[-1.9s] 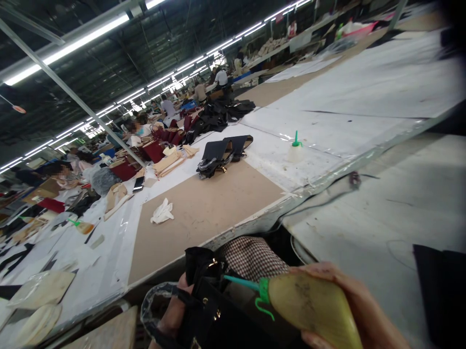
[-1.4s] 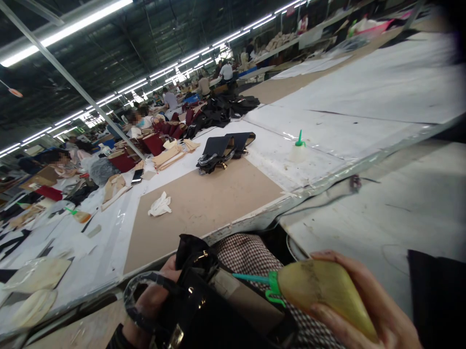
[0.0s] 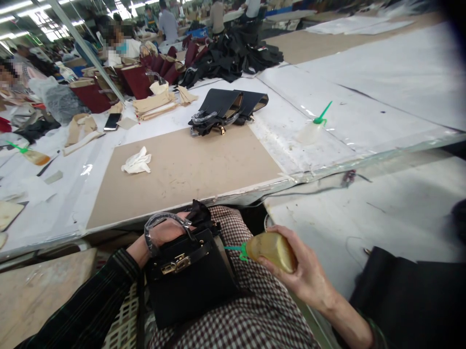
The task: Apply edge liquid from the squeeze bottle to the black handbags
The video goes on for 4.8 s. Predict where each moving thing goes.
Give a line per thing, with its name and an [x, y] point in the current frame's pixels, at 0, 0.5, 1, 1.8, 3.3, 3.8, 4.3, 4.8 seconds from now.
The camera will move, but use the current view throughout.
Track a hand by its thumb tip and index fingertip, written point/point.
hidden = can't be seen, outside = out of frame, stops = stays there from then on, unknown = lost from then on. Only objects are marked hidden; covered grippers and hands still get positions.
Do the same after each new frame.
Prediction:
black handbag with gold clasp: [189, 273] [190, 275] [187, 278] [187, 279] [191, 280] [189, 283] [199, 267] [198, 265]
squeeze bottle of amber liquid: [269, 250] [266, 248] [265, 265] [286, 251] [267, 267] [265, 264] [290, 248] [258, 229]
left hand: [202, 229]/[208, 219] [203, 230]/[208, 220] [204, 232]/[209, 224] [199, 244]/[202, 226] [205, 240]/[205, 223] [205, 250]/[204, 231] [201, 260]/[199, 260] [201, 263]/[198, 263]
right hand: [261, 256]/[269, 231] [259, 255]/[268, 230] [259, 271]/[259, 245] [283, 246]/[281, 235] [259, 273]/[264, 246] [257, 270]/[258, 245] [290, 247]/[291, 234] [251, 232]/[258, 216]

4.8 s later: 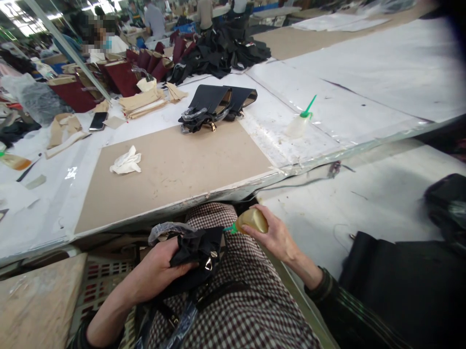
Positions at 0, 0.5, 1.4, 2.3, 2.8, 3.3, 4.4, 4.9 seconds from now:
black handbag with gold clasp: [191, 261] [191, 263] [193, 274] [194, 268] [194, 266] [194, 265] [196, 264] [193, 255]
squeeze bottle of amber liquid: [250, 222] [251, 228] [254, 239] [258, 248] [262, 259] [259, 244] [263, 242] [281, 249]
left hand: [194, 259]/[191, 259] [192, 262]/[190, 262] [198, 279]/[198, 274] [197, 275]/[195, 269] [196, 271]/[192, 267] [197, 273]/[196, 265] [201, 270]/[199, 264] [195, 253]/[189, 252]
right hand: [243, 225]/[250, 209] [244, 229]/[248, 215] [248, 237]/[252, 227] [256, 239]/[255, 241] [260, 250]/[254, 250] [256, 237]/[258, 235] [260, 236]/[262, 233] [286, 235]/[267, 244]

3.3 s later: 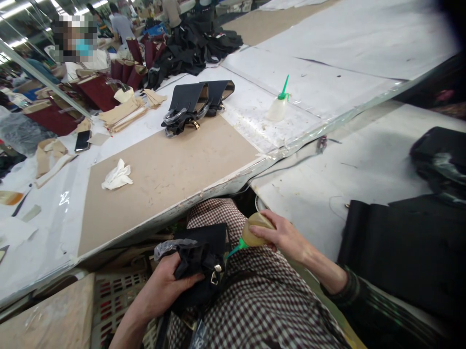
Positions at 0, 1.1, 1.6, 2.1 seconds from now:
black handbag with gold clasp: [197, 265] [198, 263] [193, 255] hidden
squeeze bottle of amber liquid: [256, 232] [259, 229] [275, 233] [289, 283]
left hand: [200, 272]/[198, 264] [203, 268]/[201, 263] [194, 253]/[190, 253] unknown
right hand: [251, 226]/[254, 223] [254, 224]/[258, 221] [277, 218]/[262, 230] [290, 255]/[261, 280]

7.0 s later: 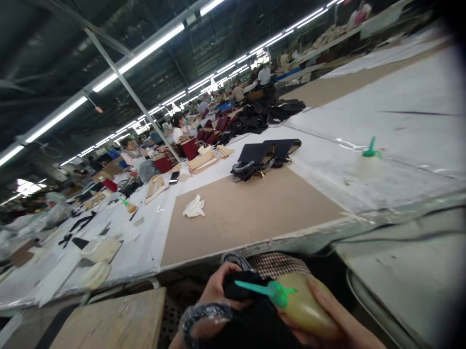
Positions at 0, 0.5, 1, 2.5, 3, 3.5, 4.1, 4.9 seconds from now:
black handbag with gold clasp: [244, 318] [245, 302] [257, 338] hidden hidden [261, 334] [267, 335] [268, 336]
squeeze bottle of amber liquid: hidden hidden [367, 296] [368, 328] [353, 343] [389, 324] [345, 293] [346, 299]
left hand: [249, 308]/[238, 277] [254, 302]/[249, 278] [244, 296]/[235, 276] unknown

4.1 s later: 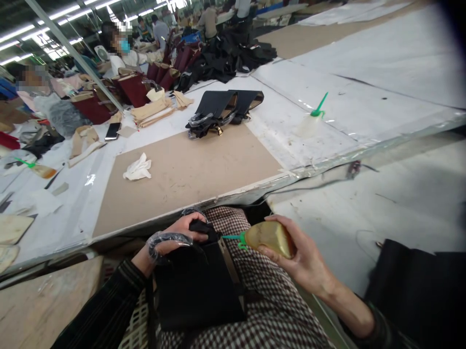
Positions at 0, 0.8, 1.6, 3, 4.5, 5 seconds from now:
black handbag with gold clasp: [198, 281] [199, 281] [198, 283] [200, 284] [199, 313] [198, 313]
squeeze bottle of amber liquid: [267, 238] [267, 244] [267, 262] [270, 269] [281, 262] [281, 262]
left hand: [206, 238]/[205, 225] [209, 238]/[207, 226] [210, 239]/[208, 228] [209, 238]/[209, 228] [205, 323]/[209, 320] [205, 322]/[207, 318]
right hand: [260, 246]/[266, 221] [259, 252]/[266, 226] [261, 268]/[258, 240] [262, 274]/[260, 248] [273, 267]/[277, 243] [272, 266]/[275, 244]

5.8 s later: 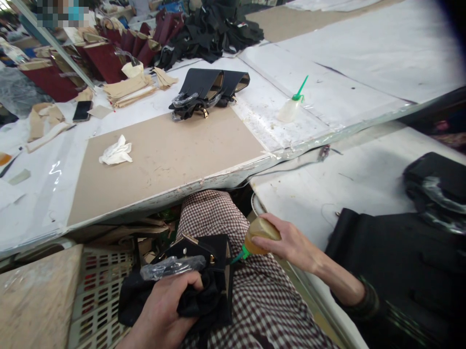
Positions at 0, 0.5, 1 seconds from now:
squeeze bottle of amber liquid: [261, 237] [267, 246] [269, 244]
left hand: [195, 296]/[199, 295] [193, 293]/[198, 292] [192, 289]/[195, 285]
right hand: [253, 236]/[255, 228] [261, 239]/[260, 243] [262, 238]/[262, 237]

